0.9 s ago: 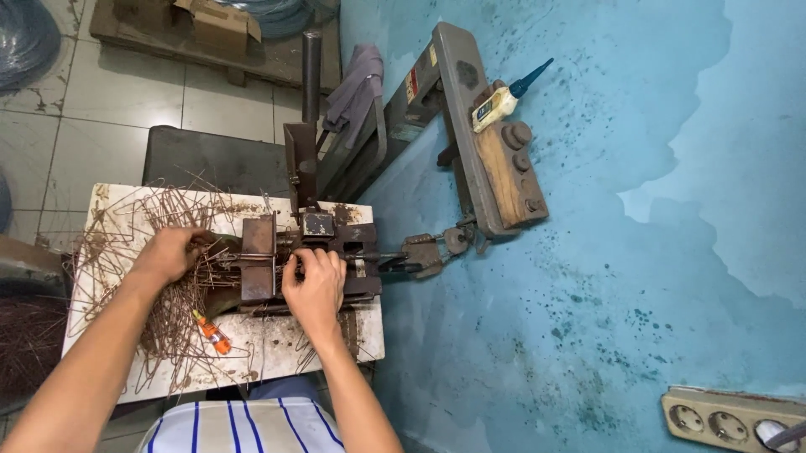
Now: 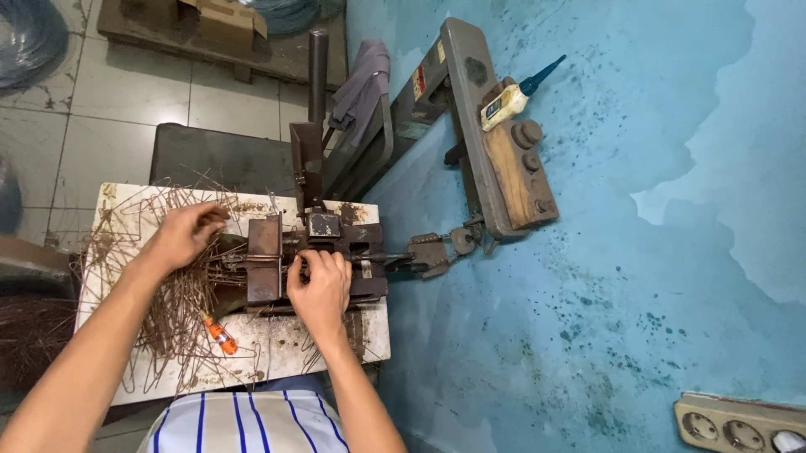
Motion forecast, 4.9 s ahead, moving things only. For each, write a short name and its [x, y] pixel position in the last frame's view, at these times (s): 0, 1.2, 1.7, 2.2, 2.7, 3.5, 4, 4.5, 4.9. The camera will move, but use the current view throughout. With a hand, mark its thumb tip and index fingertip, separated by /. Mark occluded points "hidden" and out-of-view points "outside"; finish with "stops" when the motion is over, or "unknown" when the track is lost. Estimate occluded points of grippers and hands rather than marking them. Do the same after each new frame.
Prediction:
bent copper wire: hidden hidden hidden [139, 257] [150, 230] [265, 253] [290, 257] stops
left hand: [213, 230]/[226, 218] [143, 254]/[141, 238] [127, 274]/[131, 247] [113, 286]/[145, 260] [149, 233]/[150, 224] [238, 258]/[230, 240] [262, 290]/[265, 256] [260, 298]/[276, 266] [259, 289]/[271, 275]
right hand: [297, 259]/[300, 252] [296, 262]/[298, 255] [296, 262]/[297, 255] [294, 263]/[295, 256] [295, 264]/[296, 258] [301, 271]/[298, 266] [324, 258]/[319, 258] [307, 265]/[301, 255] [308, 275]/[314, 256]

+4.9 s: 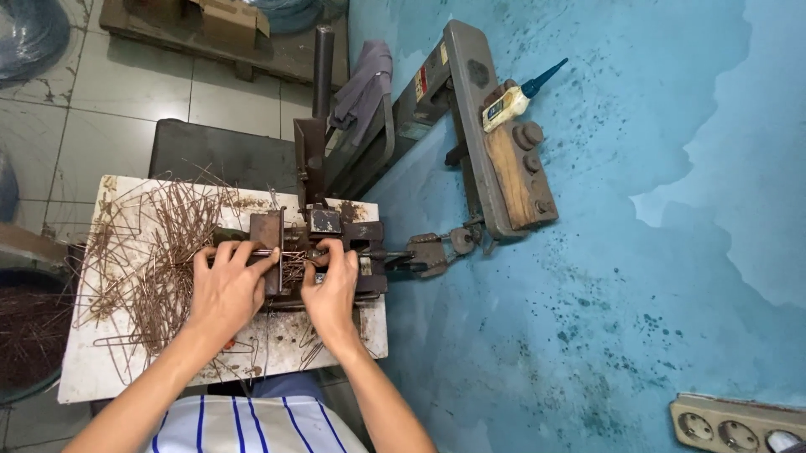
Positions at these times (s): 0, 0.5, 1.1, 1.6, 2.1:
left hand: [259, 285]/[271, 271] [271, 277]/[273, 253] [288, 296]/[277, 255] [283, 293]/[288, 255] [275, 290]/[287, 263]
right hand: [308, 271]/[315, 252] [274, 327]/[277, 306] [334, 281]/[343, 277] [401, 243]/[413, 256] [397, 246]/[407, 258]

